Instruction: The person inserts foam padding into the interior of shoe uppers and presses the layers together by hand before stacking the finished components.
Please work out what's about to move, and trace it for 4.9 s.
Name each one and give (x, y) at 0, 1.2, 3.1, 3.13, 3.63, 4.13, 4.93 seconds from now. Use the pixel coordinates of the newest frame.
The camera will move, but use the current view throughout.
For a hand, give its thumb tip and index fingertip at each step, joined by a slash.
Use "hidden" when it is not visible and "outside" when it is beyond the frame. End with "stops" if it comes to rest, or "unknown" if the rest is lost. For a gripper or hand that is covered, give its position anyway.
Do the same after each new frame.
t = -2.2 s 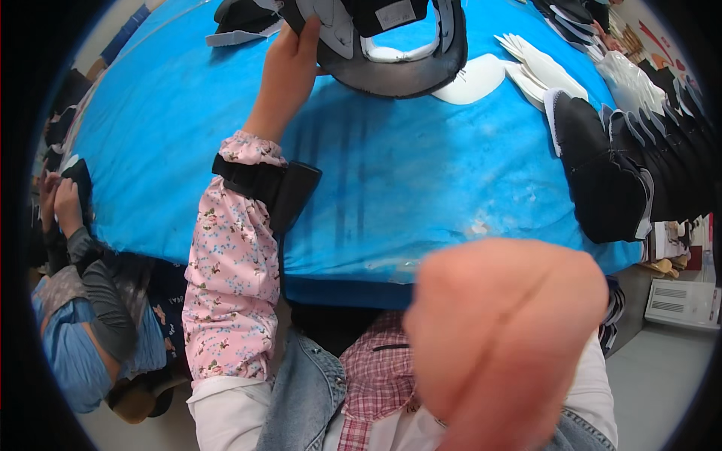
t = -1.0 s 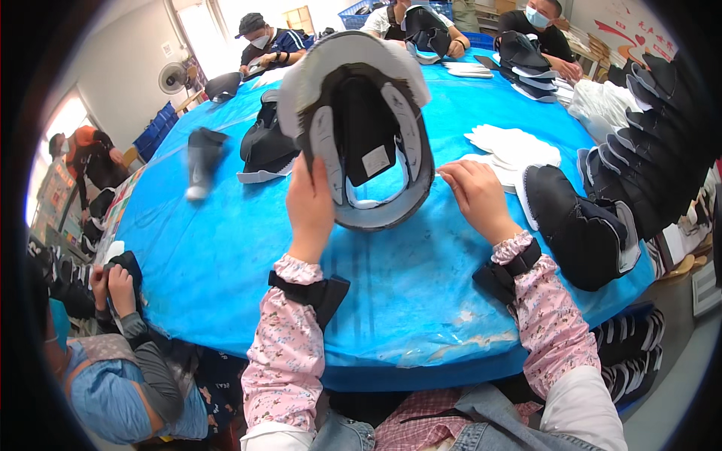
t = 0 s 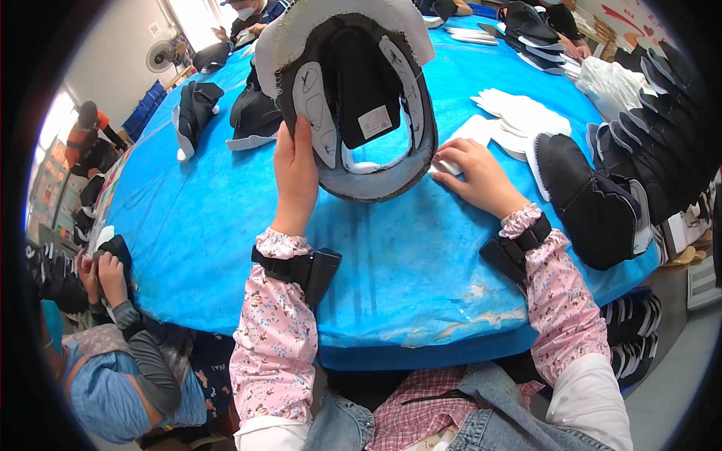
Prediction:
right hand: (438, 175)/(441, 163) (438, 168)/(439, 165) (474, 130)/(458, 172) (473, 131)/(456, 174) (459, 135)/(446, 159) (468, 143)/(454, 147) (443, 154)/(448, 140)

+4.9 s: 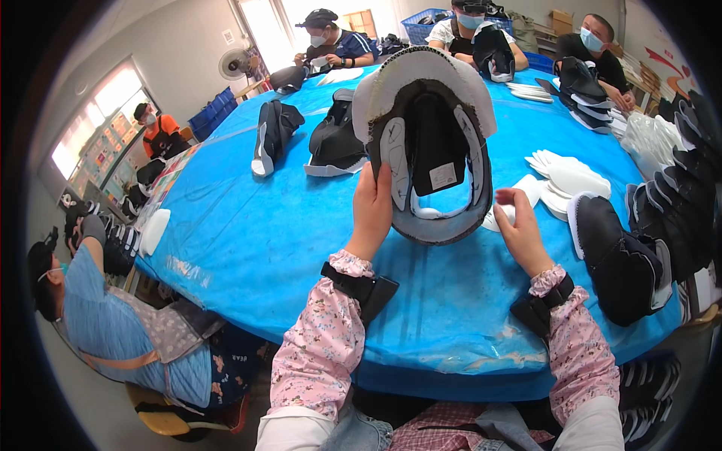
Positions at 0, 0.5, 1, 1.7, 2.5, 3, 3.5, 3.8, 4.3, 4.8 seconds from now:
black shoe upper with grey lining: (426, 143) (424, 142) (426, 139) (426, 136) (416, 141) (453, 133) (499, 155) (490, 153) (489, 160) (495, 161)
white foam padding piece: (513, 198) (511, 200) (533, 186) (529, 215) (541, 195) (446, 246) (475, 230) (464, 224) (461, 218) (470, 213)
left hand: (386, 166)/(389, 163) (384, 166)/(388, 163) (387, 167)/(361, 140) (388, 175)/(397, 151) (395, 168)/(402, 145) (417, 191)/(420, 144) (451, 232)/(460, 161) (427, 228)/(451, 164) (420, 189)/(448, 194) (430, 196)/(452, 196)
right hand: (495, 208)/(500, 195) (487, 229)/(500, 204) (549, 178)/(546, 160) (532, 191)/(538, 162) (628, 195)/(605, 159) (504, 176)/(474, 186) (494, 187)/(467, 187) (481, 191)/(466, 210) (466, 206)/(452, 197) (444, 232)/(467, 194)

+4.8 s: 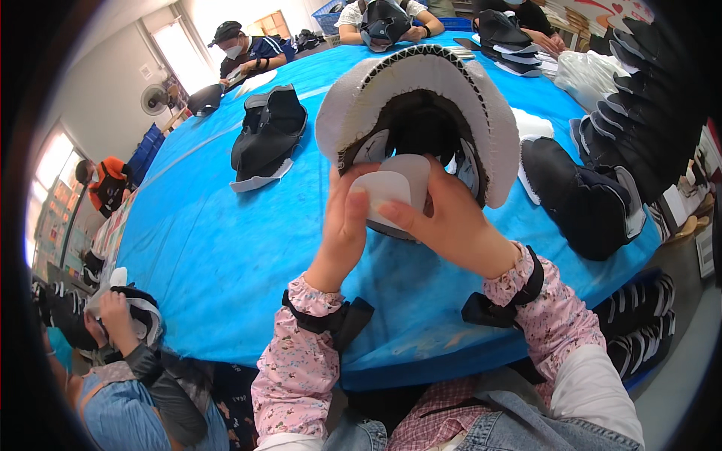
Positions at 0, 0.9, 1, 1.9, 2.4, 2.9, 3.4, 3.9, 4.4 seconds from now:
black shoe upper with grey lining: (417, 126) (414, 123) (413, 123) (416, 127) (411, 125) (424, 124) (424, 155) (455, 153) (455, 156)
white foam padding piece: (390, 192) (392, 179) (392, 181) (394, 185) (390, 186) (416, 175) (423, 205) (426, 211) (427, 213)
left hand: (352, 183)/(380, 176) (377, 185)/(378, 172) (378, 186)/(379, 172) (379, 187)/(380, 174) (382, 186)/(375, 186) (392, 191)/(394, 145) (376, 182)/(392, 135) (382, 179)/(411, 144) (392, 187)/(419, 152)
right hand: (378, 217)/(395, 169) (398, 187)/(407, 177) (399, 187)/(408, 180) (406, 179)/(401, 178) (412, 175)/(400, 176) (430, 162)/(434, 172) (428, 192)/(448, 208) (425, 193)/(444, 206) (422, 196)/(442, 207)

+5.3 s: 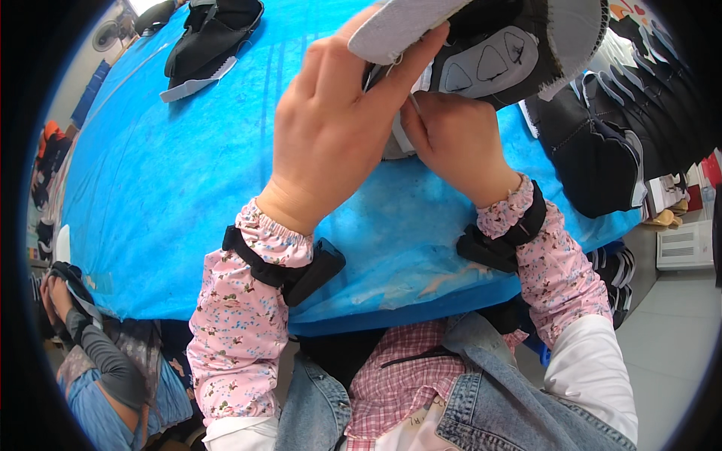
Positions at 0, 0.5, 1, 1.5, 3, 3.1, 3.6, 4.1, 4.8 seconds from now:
black shoe upper with grey lining: (468, 54) (461, 60) (418, 51) (440, 55) (444, 20) (441, 48) (457, 67) (458, 71) (454, 76)
white foam padding piece: (405, 124) (410, 119) (414, 115) (430, 111) (415, 110) (423, 111) (436, 117) (431, 120) (410, 119)
left hand: (374, 73)/(426, 33) (427, 156)/(481, 141) (405, 132)/(413, 71) (413, 131)/(413, 84) (391, 132)/(401, 85) (397, 129)/(406, 84) (410, 124)/(415, 101) (399, 118)/(411, 100) (360, 128)/(383, 107)
right hand: (401, 102)/(423, 120) (396, 110)/(418, 125) (409, 108)/(424, 118) (426, 118)/(443, 117) (434, 109)/(433, 91) (442, 112)/(439, 91) (455, 106)/(453, 95) (452, 102)/(456, 98) (435, 101)/(453, 97)

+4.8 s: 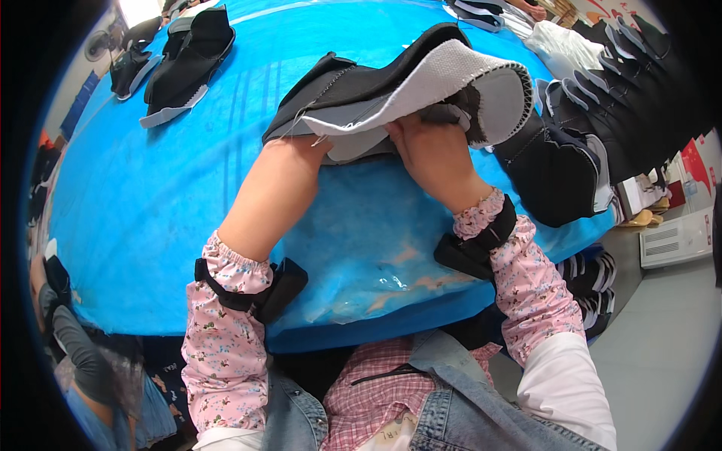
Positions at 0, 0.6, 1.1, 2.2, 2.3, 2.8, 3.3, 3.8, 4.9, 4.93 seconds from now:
black shoe upper with grey lining: (400, 99) (399, 87) stops
white foam padding piece: (359, 144) (361, 135) (372, 136) (346, 137) (346, 136) (349, 141) stops
left hand: (311, 156)/(333, 135) (324, 141)/(319, 118) (333, 141)/(324, 131) (298, 153)/(311, 133) (297, 151)/(311, 133) (300, 155)/(315, 139) (313, 154)/(318, 127) (314, 155)/(321, 141) stops
right hand: (384, 125)/(403, 119) (394, 118)/(403, 119) (415, 109)/(413, 112) (387, 125)/(393, 129) (387, 125)/(394, 129) (388, 125)/(394, 127) (383, 127)/(392, 120) (388, 129)/(395, 123) (387, 127)/(382, 119) (388, 128)/(383, 120)

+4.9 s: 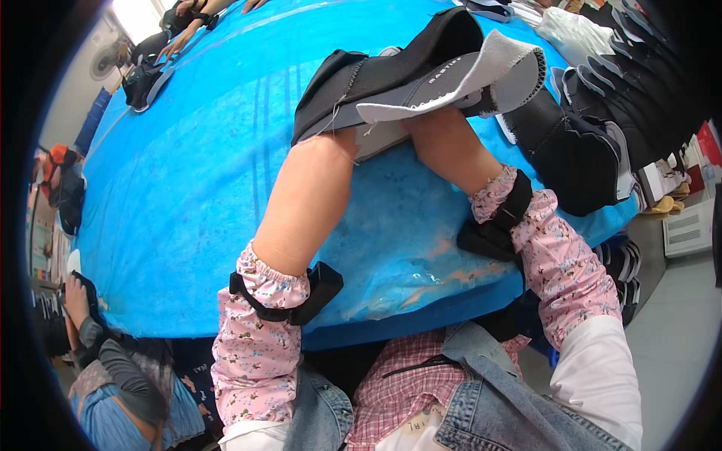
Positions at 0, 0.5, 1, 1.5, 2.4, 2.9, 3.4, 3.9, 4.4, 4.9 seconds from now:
black shoe upper with grey lining: (417, 81) (402, 65) (269, 71) (234, 131) (267, 130) (277, 121) (272, 109) (276, 124) (270, 116) (272, 102)
white foam padding piece: (380, 138) (369, 127) (338, 125) (324, 137) (352, 138) (373, 137) (365, 144) (359, 152) (339, 154) (346, 134)
left hand: (348, 154)/(346, 141) (342, 142)/(336, 94) (319, 133)/(305, 100) (297, 148)/(285, 129) (340, 148)/(323, 158) (354, 133)/(340, 136) (336, 129)/(334, 121) (316, 149)/(310, 118) (284, 145)/(280, 117) (324, 142)/(315, 122)
right hand: (413, 124)/(407, 116) (419, 129)/(430, 120) (366, 110)/(366, 81) (355, 115)/(335, 83) (371, 120)/(385, 117) (393, 122)/(397, 108) (388, 129)/(390, 112) (385, 134)/(381, 116) (381, 133)/(381, 108) (376, 116)/(380, 100)

